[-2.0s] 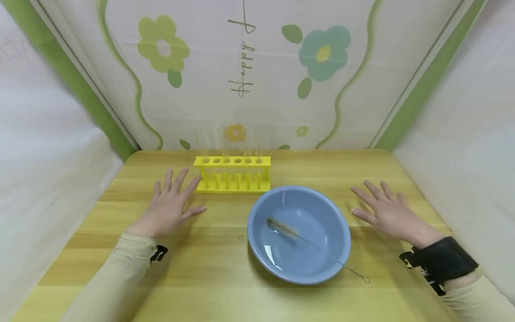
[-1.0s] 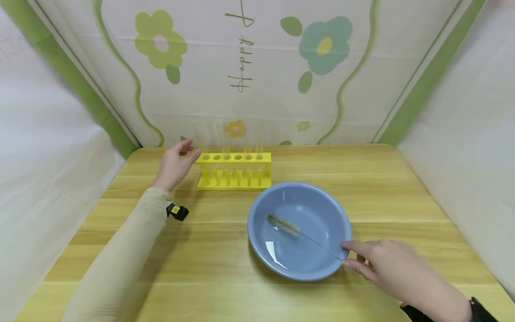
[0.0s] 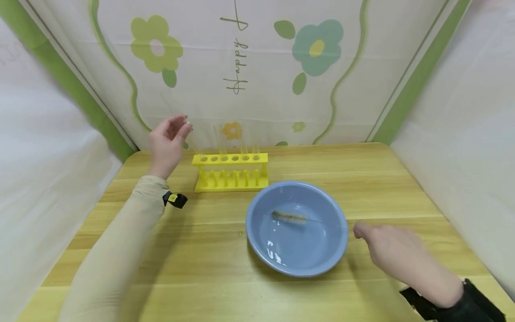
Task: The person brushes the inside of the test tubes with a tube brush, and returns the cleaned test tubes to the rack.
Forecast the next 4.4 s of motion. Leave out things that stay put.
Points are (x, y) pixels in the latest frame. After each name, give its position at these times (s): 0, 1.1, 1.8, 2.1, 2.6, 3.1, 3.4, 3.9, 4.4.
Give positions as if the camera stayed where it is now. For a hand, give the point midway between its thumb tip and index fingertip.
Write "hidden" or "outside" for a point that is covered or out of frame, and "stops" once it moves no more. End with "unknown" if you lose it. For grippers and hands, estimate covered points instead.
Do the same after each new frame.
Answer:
clear glass test tube: (179, 126) (221, 202) (227, 204) (225, 205) (227, 205) (229, 204) (229, 205) (232, 205) (245, 209)
wire-handled tube brush: (324, 224) (330, 221) (330, 222) (328, 223) (318, 223) (307, 220) (300, 219) (289, 219) (272, 218)
left hand: (188, 121) (224, 205) (229, 207) (230, 209) (237, 207) (238, 206) (240, 207) (244, 206) (256, 208)
right hand: (366, 241) (381, 239) (383, 242) (379, 241) (367, 241) (354, 239) (346, 238) (335, 239) (321, 240)

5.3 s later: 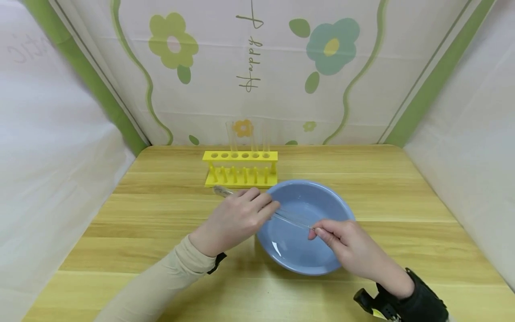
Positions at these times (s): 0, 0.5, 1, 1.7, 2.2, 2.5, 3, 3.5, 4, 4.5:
clear glass test tube: (261, 207) (261, 204) (261, 205) (260, 206) (258, 207) (255, 207) (251, 207) (245, 207) (241, 206) (240, 206)
wire-handled tube brush: (271, 212) (272, 210) (272, 210) (274, 208) (278, 208) (282, 209) (289, 211) (297, 211) (303, 213) (307, 213)
left hand: (272, 206) (269, 202) (269, 201) (268, 205) (267, 210) (265, 210) (262, 209) (258, 208) (253, 210) (251, 211)
right hand: (315, 238) (319, 240) (316, 240) (339, 218) (343, 210) (343, 209) (351, 208) (361, 209) (367, 211) (372, 213)

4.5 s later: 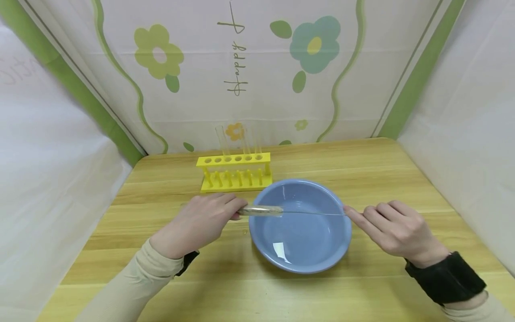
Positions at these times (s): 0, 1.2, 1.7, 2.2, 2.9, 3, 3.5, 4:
clear glass test tube: (231, 209) (232, 210) (232, 206) (233, 205) (238, 205) (238, 205) (246, 204) (250, 205)
wire-handled tube brush: (296, 212) (302, 218) (301, 216) (299, 216) (285, 217) (282, 217) (272, 212) (263, 209)
left hand: (242, 213) (242, 211) (242, 205) (244, 203) (250, 201) (251, 201) (254, 199) (259, 202)
right hand: (359, 207) (369, 226) (359, 231) (352, 230) (337, 236) (334, 237) (323, 235) (313, 235)

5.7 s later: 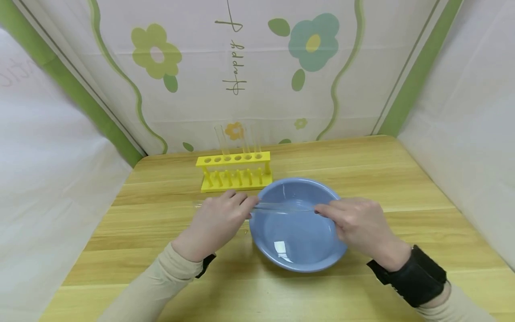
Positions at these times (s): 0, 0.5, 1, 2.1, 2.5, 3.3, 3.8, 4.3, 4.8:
clear glass test tube: (245, 207) (240, 207) (235, 207) stops
wire-handled tube brush: (268, 208) (281, 208) (290, 210) (301, 212) (303, 212) (306, 214) (306, 214) (304, 216) (303, 218)
right hand: (326, 211) (338, 211) (355, 210) (369, 213) (371, 214) (372, 214) (369, 219) (360, 224) (355, 230)

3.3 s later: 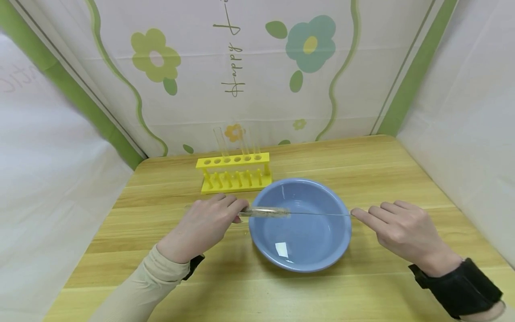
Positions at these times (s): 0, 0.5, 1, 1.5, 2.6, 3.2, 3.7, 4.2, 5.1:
clear glass test tube: (234, 210) (234, 209) (234, 209) (235, 208) (259, 217) (256, 216) (253, 214) (246, 212) (234, 210)
wire-handled tube brush: (304, 214) (304, 214) (303, 216) (301, 218) (270, 222) (267, 220) (267, 218) (272, 215) (288, 213)
left hand: (242, 214) (242, 209) (242, 206) (242, 205) (267, 213) (267, 215) (261, 211) (256, 215) (244, 213)
right hand: (370, 213) (366, 218) (358, 223) (353, 229) (321, 248) (320, 253) (319, 235) (331, 222) (348, 215)

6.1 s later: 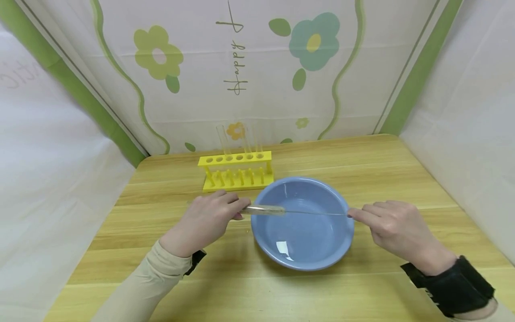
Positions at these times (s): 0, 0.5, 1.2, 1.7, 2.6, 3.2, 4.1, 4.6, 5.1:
clear glass test tube: (235, 207) (237, 209) (229, 207) (228, 199) (221, 186) (187, 141) (193, 130) (198, 139) (204, 146)
wire-handled tube brush: (302, 212) (315, 216) (344, 215) (360, 212) (349, 216) (347, 216) (344, 215) (341, 215) (340, 215)
left hand: (244, 213) (244, 212) (236, 208) (235, 202) (234, 190) (194, 140) (197, 127) (202, 136) (206, 142)
right hand: (364, 214) (376, 220) (411, 220) (430, 216) (413, 220) (411, 219) (403, 217) (399, 215) (396, 215)

